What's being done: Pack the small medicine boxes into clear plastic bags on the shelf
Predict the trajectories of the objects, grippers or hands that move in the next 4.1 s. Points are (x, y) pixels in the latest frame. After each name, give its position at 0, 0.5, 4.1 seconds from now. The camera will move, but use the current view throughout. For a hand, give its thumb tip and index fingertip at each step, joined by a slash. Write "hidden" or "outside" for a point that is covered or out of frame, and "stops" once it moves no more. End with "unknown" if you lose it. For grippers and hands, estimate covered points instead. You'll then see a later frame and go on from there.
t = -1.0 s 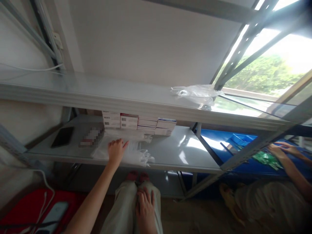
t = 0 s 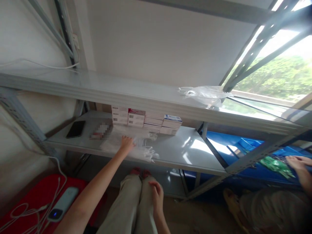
clear plastic bag: (127, 145) (131, 145) (179, 150)
left hand: (134, 144)/(132, 143) (132, 137)/(130, 138) (171, 150)/(172, 151)
right hand: (152, 185)/(149, 185) (149, 144)/(145, 144) (187, 155)/(187, 156)

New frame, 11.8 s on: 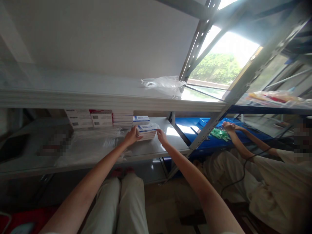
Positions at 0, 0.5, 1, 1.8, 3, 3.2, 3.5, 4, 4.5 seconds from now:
stack of blue and white medicine boxes: (147, 132) (147, 131) (148, 136) (145, 136) (145, 136) (145, 136) (145, 138) (143, 140) (143, 140)
left hand: (142, 137)/(138, 126) (142, 138)/(139, 126) (136, 142)/(141, 129) (135, 143)/(135, 143) (136, 118)/(138, 119) (138, 120)/(140, 122) (142, 119)/(144, 119) (147, 123)/(150, 122) (143, 125)/(144, 119)

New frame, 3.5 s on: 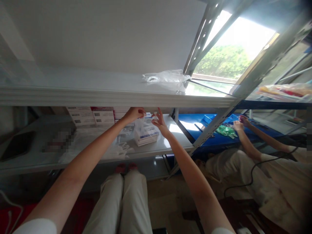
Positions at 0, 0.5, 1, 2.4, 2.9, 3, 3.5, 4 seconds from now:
clear plastic bag: (146, 131) (145, 136) stops
left hand: (144, 116)/(146, 116) (149, 121)/(152, 120) (146, 123)/(147, 117) (148, 130)/(147, 131) (147, 128)/(146, 129) (146, 127)/(146, 128) (133, 133)/(133, 135) (135, 133)/(135, 135)
right hand: (152, 122)/(158, 107) (144, 120)/(144, 124) (146, 119)/(142, 120) (149, 128)/(147, 131) (148, 127)/(147, 129) (149, 126)/(148, 128) (156, 132)/(159, 135) (156, 131)/(158, 134)

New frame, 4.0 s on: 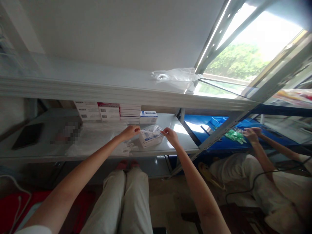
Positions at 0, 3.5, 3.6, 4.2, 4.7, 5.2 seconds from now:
clear plastic bag: (151, 136) hidden hidden (168, 117) stops
stack of blue and white medicine boxes: (151, 138) hidden hidden (168, 118) stops
left hand: (140, 131)/(139, 134) (167, 127)/(164, 120) (166, 129)/(163, 122) (113, 142)/(110, 145) (107, 141)/(107, 143) (108, 139)/(107, 140)
right hand: (161, 131)/(163, 134) (172, 123)/(174, 120) (173, 124)/(177, 120) (134, 144)/(133, 138) (128, 141)/(124, 141) (130, 141)/(126, 142)

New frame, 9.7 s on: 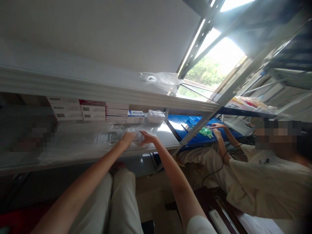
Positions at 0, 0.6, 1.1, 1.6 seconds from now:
left hand: (132, 137)/(134, 137) (137, 138)/(141, 136) (130, 144)/(132, 135) (133, 138)/(132, 135)
right hand: (140, 146)/(139, 131) (146, 147)/(138, 132) (150, 145)/(141, 131) (146, 134)/(141, 132)

